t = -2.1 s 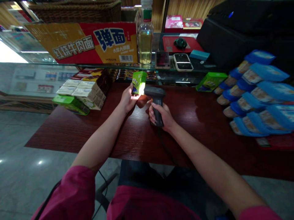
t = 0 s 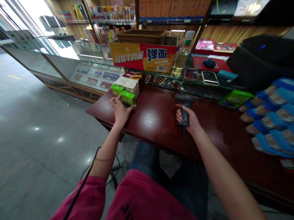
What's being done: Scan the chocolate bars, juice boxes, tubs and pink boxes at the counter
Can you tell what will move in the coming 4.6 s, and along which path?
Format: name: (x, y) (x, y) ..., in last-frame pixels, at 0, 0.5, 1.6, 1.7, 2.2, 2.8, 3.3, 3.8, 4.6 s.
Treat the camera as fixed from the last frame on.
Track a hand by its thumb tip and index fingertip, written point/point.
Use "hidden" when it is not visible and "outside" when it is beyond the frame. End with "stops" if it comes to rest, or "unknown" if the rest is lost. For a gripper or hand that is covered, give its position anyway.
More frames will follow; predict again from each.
dark gray handheld barcode scanner: (185, 108) (185, 107) (243, 116) (245, 116) (237, 117) (187, 108) (188, 108) (192, 108) (192, 109)
small green carton: (236, 99) (236, 99) (236, 99) (237, 97) (196, 98) (167, 88) (168, 90) (164, 98) (160, 112)
left hand: (134, 107)/(121, 96) (136, 104)/(120, 90) (222, 105)/(223, 99) (223, 104)/(222, 100) (189, 97)/(189, 96) (162, 89)/(163, 90) (163, 89)/(164, 89) (158, 100)/(160, 94) (162, 123)/(160, 104)
right hand: (180, 107)/(178, 107) (181, 106)/(178, 106) (241, 112)/(235, 113) (241, 112)/(235, 112) (234, 117)/(226, 114) (184, 109)/(180, 107) (186, 109)/(182, 108) (188, 108)/(185, 108) (188, 108)/(186, 108)

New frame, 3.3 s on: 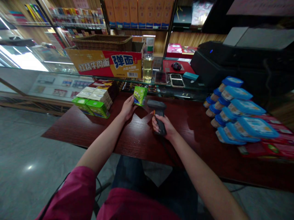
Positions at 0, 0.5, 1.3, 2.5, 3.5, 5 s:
dark gray handheld barcode scanner: (158, 114) (162, 114) (162, 114) (178, 117) (270, 180) (165, 112)
small green carton: (140, 96) (137, 105) (131, 123) (77, 109) (84, 111) (84, 111)
rectangular tub with light blue lid: (255, 128) (255, 128) (255, 128) (255, 128) (222, 118) (145, 99)
left hand: (135, 96)/(137, 95) (131, 109)/(133, 102) (136, 134)/(130, 114) (102, 119)/(80, 108) (223, 122)/(223, 114) (140, 91)/(149, 97)
right hand: (155, 116)/(153, 115) (158, 115)/(157, 114) (158, 114)/(157, 114) (174, 116)/(171, 115) (260, 178)/(250, 164) (163, 113)/(160, 113)

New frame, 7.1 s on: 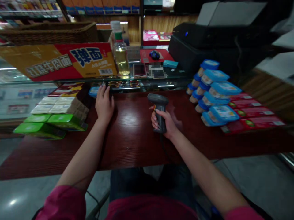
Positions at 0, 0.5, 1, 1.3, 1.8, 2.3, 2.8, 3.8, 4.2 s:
dark gray handheld barcode scanner: (159, 109) (252, 160) (265, 165) (208, 136) (174, 124) (155, 113) (153, 113) (140, 107) (168, 115)
rectangular tub with light blue lid: (223, 114) (223, 114) (206, 115) (161, 109) (144, 102) (131, 99) (128, 101) (92, 100) (93, 100)
left hand: (113, 97)/(111, 86) (211, 124)/(219, 108) (204, 116)/(200, 110) (158, 105)/(160, 105) (140, 97)/(145, 99) (127, 95)/(131, 98) (129, 100)/(125, 94) (95, 107)/(95, 99) (135, 110)/(136, 99)
right hand: (155, 110)/(152, 109) (245, 161)/(234, 152) (259, 166)/(245, 155) (206, 137)/(196, 132) (172, 126)/(167, 124) (151, 111)/(149, 112) (150, 113)/(147, 114) (136, 107)/(134, 107) (164, 117)/(160, 114)

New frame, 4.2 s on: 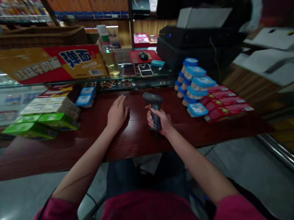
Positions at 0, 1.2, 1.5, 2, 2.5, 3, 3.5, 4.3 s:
dark gray handheld barcode scanner: (155, 108) (136, 101) (131, 103) (131, 104) (133, 105) (131, 105) (131, 104) (151, 101)
rectangular tub with light blue lid: (198, 110) (113, 98) (111, 98) (113, 99) (102, 94) (84, 85) stops
left hand: (126, 107)/(126, 96) (105, 93)/(112, 92) (100, 90)/(113, 92) (99, 91)/(117, 93) (104, 94)/(102, 88) (91, 89)/(77, 81) (89, 93)/(88, 86) (117, 92)/(119, 84)
right hand: (150, 109)/(148, 108) (132, 102)/(129, 103) (128, 103)/(127, 105) (128, 106)/(127, 108) (129, 105)/(128, 106) (127, 105)/(127, 107) (127, 105)/(127, 107) (148, 101)/(146, 102)

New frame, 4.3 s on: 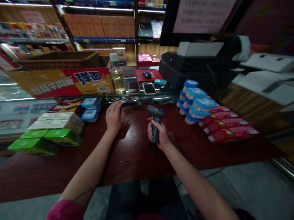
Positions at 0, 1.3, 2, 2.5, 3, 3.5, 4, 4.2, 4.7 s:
dark gray handheld barcode scanner: (155, 120) (146, 118) (136, 120) (140, 119) (140, 120) (173, 126) (214, 141) (211, 142) (148, 117)
rectangular tub with light blue lid: (205, 105) (118, 114) (115, 112) (90, 106) (87, 109) (85, 111) stops
rectangular tub with light blue lid: (198, 113) (198, 113) (198, 113) (198, 113) (198, 113) (198, 113) (200, 112) (190, 108) (125, 111)
left hand: (123, 109)/(124, 101) (110, 106)/(120, 109) (108, 106)/(117, 108) (99, 109)/(90, 107) (94, 114)/(94, 108) (133, 117)/(133, 110) (201, 118)/(200, 108) (190, 112)/(185, 104) (122, 110)/(126, 111)
right hand: (152, 121)/(150, 120) (143, 118)/(140, 119) (133, 121)/(132, 123) (136, 121)/(135, 121) (136, 121)/(135, 121) (169, 126)/(166, 123) (209, 140)/(204, 137) (208, 140)/(204, 139) (144, 117)/(141, 118)

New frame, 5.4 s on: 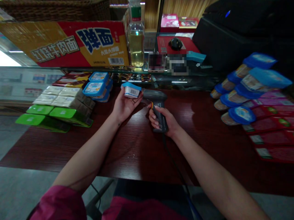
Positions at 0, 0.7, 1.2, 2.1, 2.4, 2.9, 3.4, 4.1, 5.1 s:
dark gray handheld barcode scanner: (157, 107) (163, 108) (162, 107) (221, 127) (277, 162) (244, 145) (155, 111) (159, 111) (158, 114)
rectangular tub with light blue lid: (131, 90) (106, 74) (92, 71) (94, 70) stops
round tub with dark blue lid: (238, 116) (238, 116) (238, 116) (238, 116) (238, 115) (184, 104) (129, 92) (133, 96) (130, 95)
left hand: (124, 84)/(136, 89) (116, 78)/(95, 67) (101, 76)/(88, 70) (173, 92)/(171, 76) (233, 125)/(238, 108) (183, 101)/(180, 100) (121, 87)/(133, 88) (127, 90)/(135, 91) (123, 88)/(132, 89)
right hand: (154, 106)/(149, 108) (159, 108)/(155, 109) (158, 107)/(154, 107) (216, 128)/(207, 122) (275, 159)/(261, 153) (240, 145)/(229, 140) (152, 110)/(147, 112) (156, 111)/(151, 112) (155, 114)/(150, 115)

